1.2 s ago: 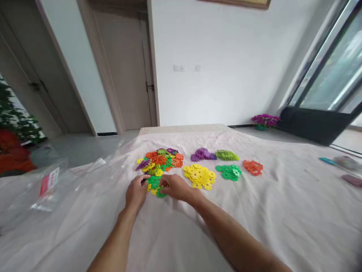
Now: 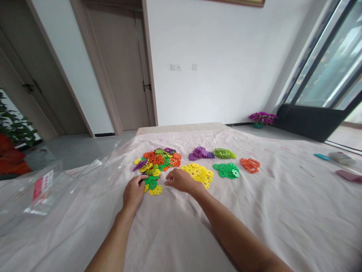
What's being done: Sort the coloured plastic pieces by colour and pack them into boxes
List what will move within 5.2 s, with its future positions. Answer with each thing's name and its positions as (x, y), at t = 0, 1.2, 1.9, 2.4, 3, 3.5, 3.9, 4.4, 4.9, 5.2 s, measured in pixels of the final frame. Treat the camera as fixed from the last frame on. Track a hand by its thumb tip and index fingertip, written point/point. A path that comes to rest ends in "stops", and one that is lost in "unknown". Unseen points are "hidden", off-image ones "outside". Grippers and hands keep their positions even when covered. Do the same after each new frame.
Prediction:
yellow flower pieces: (156, 190) (191, 166) hidden hidden hidden hidden hidden hidden hidden hidden
lime green flower piece: hidden hidden (160, 174) (167, 182) (212, 152) hidden hidden hidden hidden hidden
orange flower piece: hidden hidden hidden hidden hidden hidden (177, 157) (176, 156) (176, 156) (185, 157)
left hand: (143, 182)/(147, 177) (142, 178)/(146, 174) (154, 187)/(159, 180) (156, 184)/(159, 177) (152, 183)/(158, 180) stops
right hand: (167, 184)/(168, 182) (195, 168)/(192, 163) (167, 179)/(163, 173) (173, 176)/(169, 174) (216, 153)/(216, 151) (214, 152)/(213, 148) (181, 167)/(178, 163) (177, 165)/(176, 165) (180, 161)/(178, 162) (188, 154)/(187, 156)

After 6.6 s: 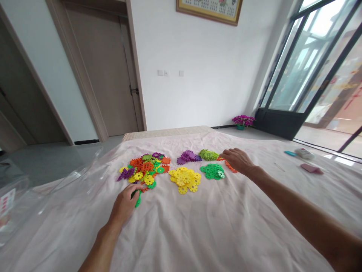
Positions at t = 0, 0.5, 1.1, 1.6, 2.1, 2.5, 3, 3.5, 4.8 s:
orange flower piece: (166, 168) (166, 168) (166, 168) (163, 162) (205, 156) hidden hidden hidden hidden
right hand: (226, 158)/(221, 159) (236, 154)/(234, 153) (169, 168)/(172, 166) (166, 164)/(166, 161) (210, 154)/(210, 153) (230, 154)/(230, 153) (164, 172)/(164, 168) (162, 174)/(164, 175) (165, 172)/(165, 169)

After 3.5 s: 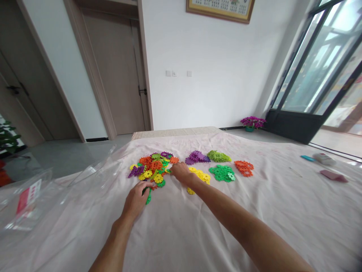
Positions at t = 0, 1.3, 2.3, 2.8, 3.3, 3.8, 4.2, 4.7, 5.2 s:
orange flower piece: (174, 160) (174, 160) (174, 160) (185, 158) (196, 156) (234, 161) stops
yellow flower piece: (158, 178) (158, 178) (158, 178) (158, 178) (158, 178) (158, 178) (158, 178) (158, 178) (166, 174)
right hand: (171, 174)/(173, 175) (174, 172)/(174, 168) (189, 162)/(187, 159) (175, 164)/(173, 162) (202, 155)/(199, 150) (244, 159)/(241, 154) (182, 181)/(176, 178) (159, 183)/(161, 186) (169, 172)/(168, 172)

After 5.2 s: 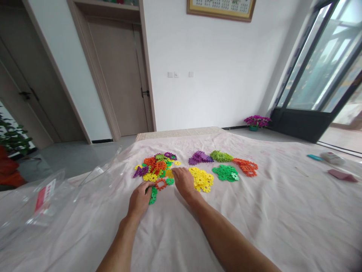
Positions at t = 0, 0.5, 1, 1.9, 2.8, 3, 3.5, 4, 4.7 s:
orange flower piece: (161, 184) (161, 184) (161, 184) (161, 184) (166, 182) (183, 163) (237, 161) hidden hidden
right hand: (173, 172)/(172, 172) (200, 162)/(197, 162) (170, 185)/(168, 185) (222, 161)/(220, 157) (167, 184)/(169, 184) (184, 166)/(185, 168) (240, 158)/(242, 158) (162, 199)/(161, 188) (152, 204)/(155, 193)

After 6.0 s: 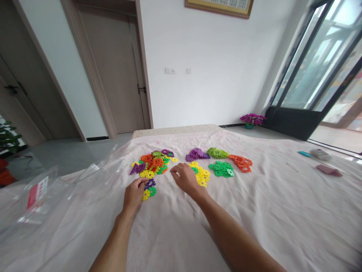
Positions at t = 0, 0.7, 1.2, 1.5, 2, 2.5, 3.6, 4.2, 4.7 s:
green flower piece: (152, 192) (153, 196) (166, 178) (200, 161) hidden hidden hidden hidden hidden
purple flower pieces: (150, 184) (150, 184) (150, 184) (150, 184) (150, 184) (150, 184) (155, 183) (160, 186) (180, 163)
right hand: (175, 172)/(172, 174) (151, 203)/(154, 193) (170, 177)/(169, 181) (205, 160)/(202, 159) (192, 168)/(196, 164) (193, 172)/(195, 166) (177, 174)/(174, 174) (158, 194)/(162, 189) (186, 158)/(185, 165)

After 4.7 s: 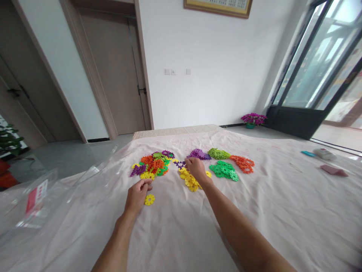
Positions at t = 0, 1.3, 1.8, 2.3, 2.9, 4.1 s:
purple flower pieces: (180, 164) (184, 157) stops
yellow flower piece: (149, 199) (170, 178) hidden hidden hidden hidden
heap of mixed-colour flower pieces: (153, 164) (153, 164) (153, 164) (153, 163) (152, 164) (151, 182)
left hand: (148, 184)/(151, 181) (142, 184)/(147, 181) (142, 183)/(146, 179) (171, 166)/(171, 157) (175, 163)/(173, 158) (155, 163)/(153, 166)
right hand: (186, 159)/(186, 167) (172, 174)/(169, 174) (172, 182)/(169, 183) (163, 192)/(164, 192) (166, 194)/(165, 193) (172, 179)/(167, 179)

